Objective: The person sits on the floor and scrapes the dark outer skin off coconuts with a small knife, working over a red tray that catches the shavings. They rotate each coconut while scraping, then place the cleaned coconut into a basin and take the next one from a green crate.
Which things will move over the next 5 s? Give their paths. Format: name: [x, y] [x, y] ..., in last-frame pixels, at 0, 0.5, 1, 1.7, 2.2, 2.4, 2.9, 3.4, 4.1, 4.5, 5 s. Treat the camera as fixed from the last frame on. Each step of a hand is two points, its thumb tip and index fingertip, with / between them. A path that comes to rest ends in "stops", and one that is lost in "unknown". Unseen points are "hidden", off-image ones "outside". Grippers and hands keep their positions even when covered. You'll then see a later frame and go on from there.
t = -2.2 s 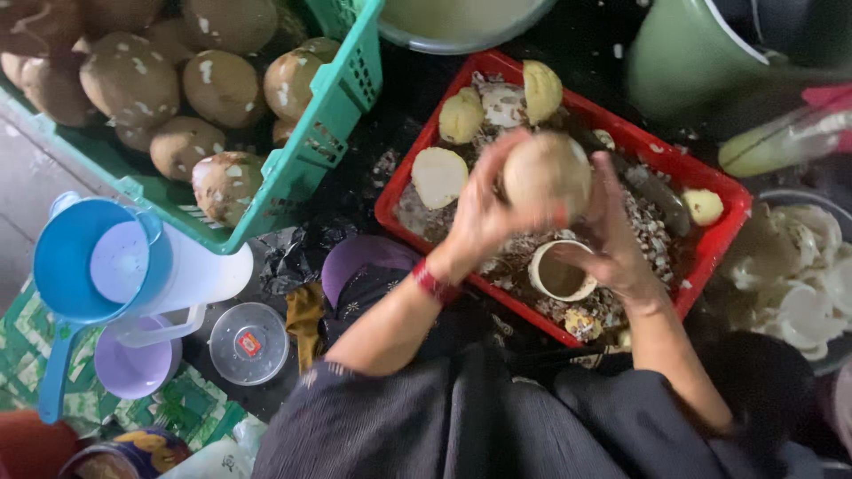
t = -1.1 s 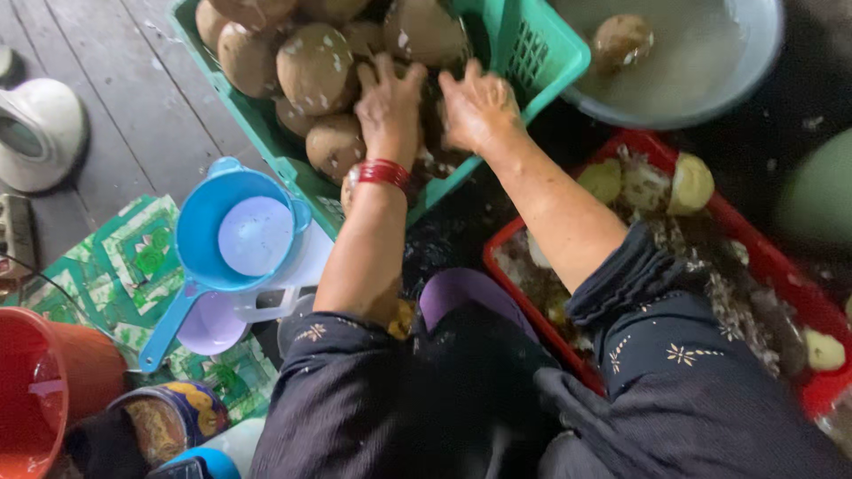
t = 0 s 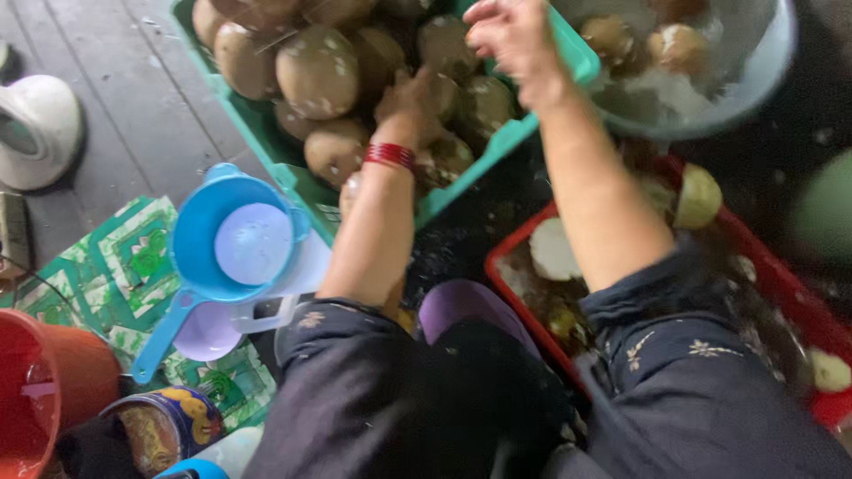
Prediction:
brown shelled coconut: [423, 101] [569, 33] [710, 61] [710, 61] [710, 61] [710, 61] hidden hidden hidden hidden hidden
brown shelled coconut: [486, 106] [486, 106] [488, 116] [677, 45] [652, 46] [652, 46] [652, 46] hidden hidden hidden hidden
brown shelled coconut: [447, 47] [447, 47] [447, 47] [454, 51] [457, 20] outside [660, 90] [660, 85] hidden hidden hidden
large brown shelled coconut: [318, 72] [318, 72] [318, 72] [318, 72] [318, 72] [318, 72] [318, 72] [401, 54] [587, 82] hidden hidden
left hand: [442, 106]/[436, 50] [487, 60]/outside [505, 130]/[517, 74] [456, 43]/outside [481, 29]/outside [575, 35]/outside [478, 54]/outside [413, 88]/[357, 14] [610, 109]/[613, 66] [622, 60]/[626, 19] [659, 90]/[644, 30]
right hand: [467, 34]/[464, 20] [597, 11]/outside [629, 66]/[680, 19] [681, 54]/[735, 28] [605, 96]/[667, 46] [629, 71]/[688, 52] [627, 108]/[658, 72] [621, 140]/[634, 106] [793, 365]/[785, 336] [800, 369]/[791, 349] [759, 366]/[759, 347]

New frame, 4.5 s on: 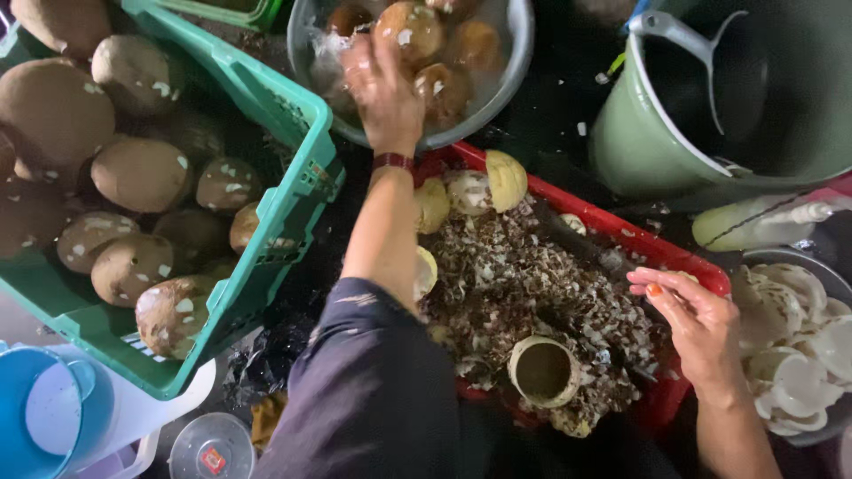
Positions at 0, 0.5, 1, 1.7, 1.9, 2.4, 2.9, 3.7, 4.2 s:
small wet coconut: [407, 33] [413, 42] [518, 245] [553, 370] [553, 371] [545, 366] [558, 368] [561, 374] [553, 366]
small dark peeling knife: hidden hidden [548, 293] [624, 295] [604, 282] [505, 346] [569, 310] [576, 298] [570, 329]
left hand: [409, 65]/[390, 30] [450, 81]/[408, 35] [493, 245]/[481, 193] [547, 397]/[530, 302] [543, 376]/[540, 307] [557, 359]/[545, 310] [558, 383]/[548, 310] [556, 385]/[556, 314] [557, 379]/[546, 307]
right hand: [652, 289]/[641, 273] [629, 297]/[623, 279] [607, 340]/[600, 320] [611, 315]/[610, 281] [598, 310]/[589, 284] [555, 356]/[558, 341] [560, 317]/[548, 314] [563, 316]/[545, 316] [575, 330]/[566, 316]

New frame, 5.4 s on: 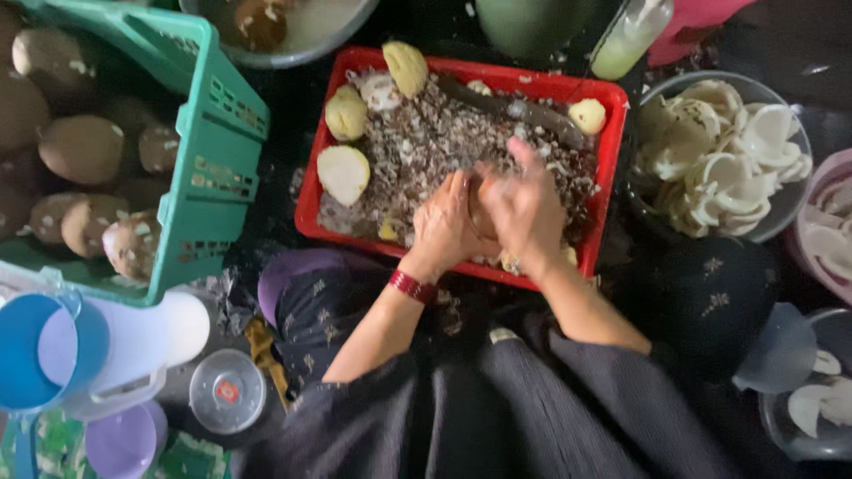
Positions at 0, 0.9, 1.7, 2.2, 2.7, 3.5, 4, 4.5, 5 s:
small dark peeling knife: [490, 176] [480, 201] [508, 168] [448, 207] [479, 187] [491, 193] [451, 202] [448, 205] [505, 164]
right hand: [492, 192]/[489, 182] [485, 207]/[484, 192] [495, 188]/[495, 189] [483, 208]/[485, 193] [486, 204]/[486, 190] [499, 192]/[495, 188] [478, 205]/[478, 192] [487, 209]/[489, 196] [488, 179]/[482, 178]

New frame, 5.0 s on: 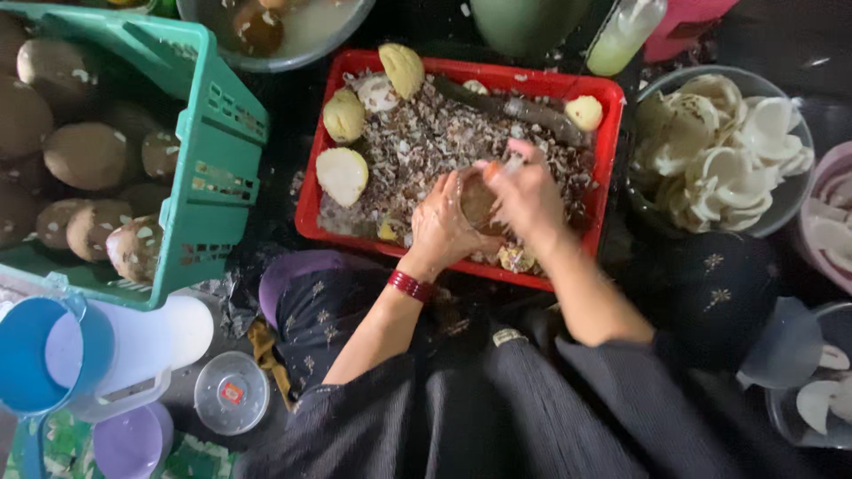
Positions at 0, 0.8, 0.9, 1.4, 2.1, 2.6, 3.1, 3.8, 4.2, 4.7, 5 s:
small dark peeling knife: [503, 162] [473, 207] [506, 162] [481, 189] [487, 187] [497, 164] [448, 200] [510, 175] [501, 174] [503, 167] [503, 167]
left hand: [497, 241]/[477, 174] [493, 226]/[483, 175] [492, 247]/[478, 173] [496, 229]/[474, 168] [492, 238]/[474, 170] [499, 230]/[471, 156] [500, 225]/[483, 168] [502, 239]/[489, 174] [503, 237]/[480, 176] [496, 238]/[482, 177] [496, 243]/[479, 177]
right hand: [487, 178]/[481, 177] [479, 202]/[482, 193] [499, 171]/[494, 174] [486, 184]/[480, 181] [483, 188]/[488, 181] [488, 196]/[488, 184] [487, 206]/[488, 188] [506, 197]/[498, 153] [494, 171]/[485, 162] [485, 173]/[474, 180] [488, 177]/[483, 171]

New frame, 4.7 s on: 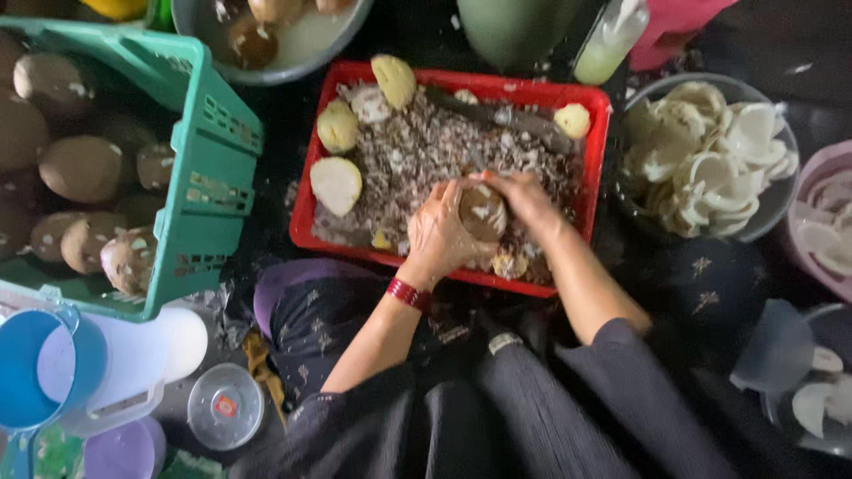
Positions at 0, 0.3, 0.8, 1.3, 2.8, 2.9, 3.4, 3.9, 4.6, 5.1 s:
small dark peeling knife: [495, 176] [495, 175] [496, 178] [488, 166] [524, 169] [450, 194] [508, 156] [497, 155] [488, 171] [495, 155]
left hand: [490, 245]/[475, 186] [490, 251]/[472, 186] [485, 244]/[475, 183] [488, 247]/[465, 184] [497, 242]/[464, 173] [497, 227]/[464, 169] [491, 239]/[465, 175] [486, 247]/[474, 169] [504, 254]/[445, 185] [500, 243]/[450, 175]
right hand: [477, 181]/[467, 189] [480, 185]/[476, 179] [495, 174]/[485, 182] [480, 183]/[477, 179] [506, 179]/[498, 179] [487, 193]/[487, 189] [500, 172]/[492, 168] [505, 175]/[491, 175] [503, 176]/[489, 173] [491, 182]/[476, 184]

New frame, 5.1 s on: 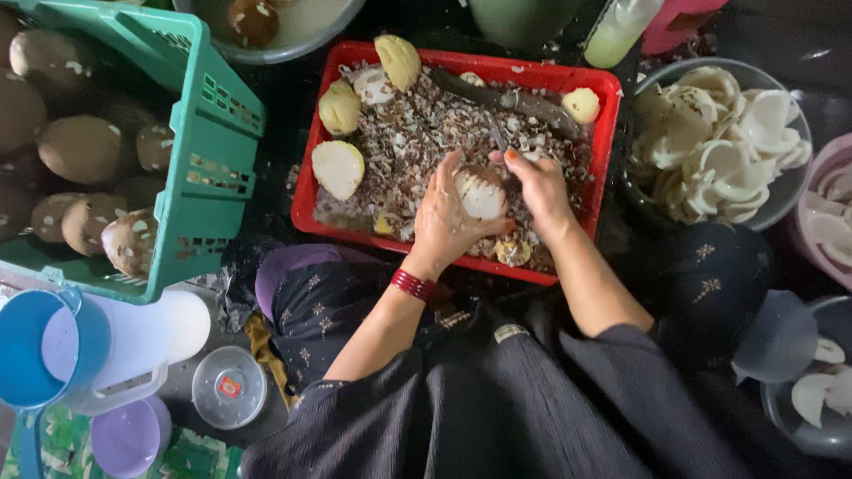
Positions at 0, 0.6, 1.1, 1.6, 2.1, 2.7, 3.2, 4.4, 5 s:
small dark peeling knife: [502, 140] [469, 172] [492, 154] [487, 159] [484, 162] [516, 158] [467, 178] [502, 168] [499, 140]
left hand: [505, 230]/[455, 160] [501, 222]/[476, 160] [490, 237]/[474, 167] [499, 230]/[470, 167] [496, 238]/[477, 167] [493, 221]/[462, 155] [499, 231]/[471, 161] [496, 229]/[485, 164] [502, 225]/[476, 154]
right hand: [496, 168]/[481, 170] [490, 184]/[487, 173] [495, 171]/[485, 174] [487, 158]/[478, 154] [482, 159]/[477, 165] [495, 165]/[490, 162] [488, 175]/[485, 174] [491, 160]/[480, 174] [499, 173]/[487, 175]

